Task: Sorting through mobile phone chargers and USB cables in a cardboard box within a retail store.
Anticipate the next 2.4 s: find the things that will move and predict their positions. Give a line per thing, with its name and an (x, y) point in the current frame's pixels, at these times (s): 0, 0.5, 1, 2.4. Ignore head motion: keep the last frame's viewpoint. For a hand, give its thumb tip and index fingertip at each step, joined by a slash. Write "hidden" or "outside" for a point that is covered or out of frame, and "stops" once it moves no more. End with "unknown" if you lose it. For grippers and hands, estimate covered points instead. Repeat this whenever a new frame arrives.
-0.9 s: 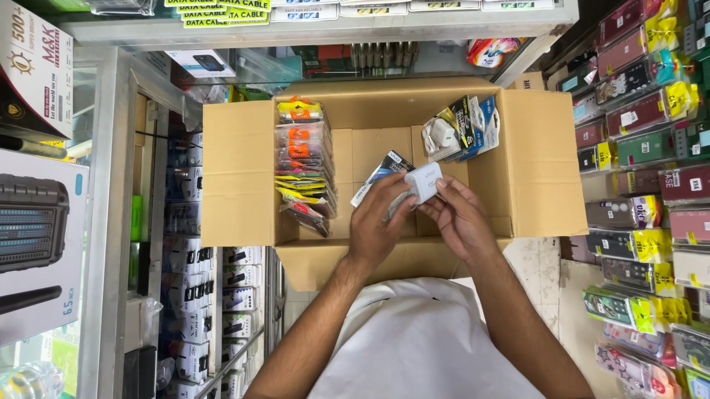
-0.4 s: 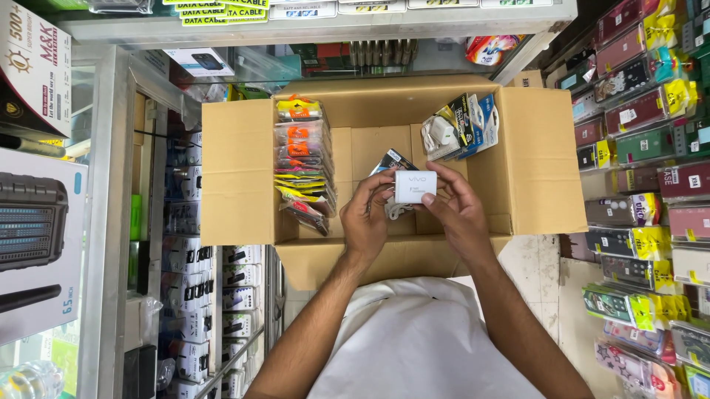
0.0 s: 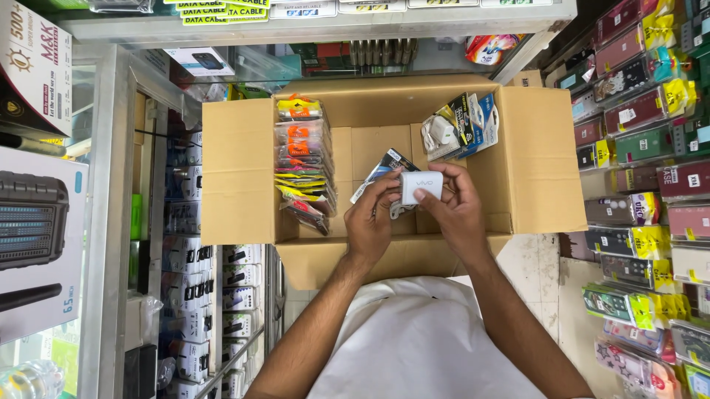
right hand: (422, 193)/(432, 168) (439, 185)/(430, 165) (424, 204)/(432, 157) (432, 197)/(431, 169)

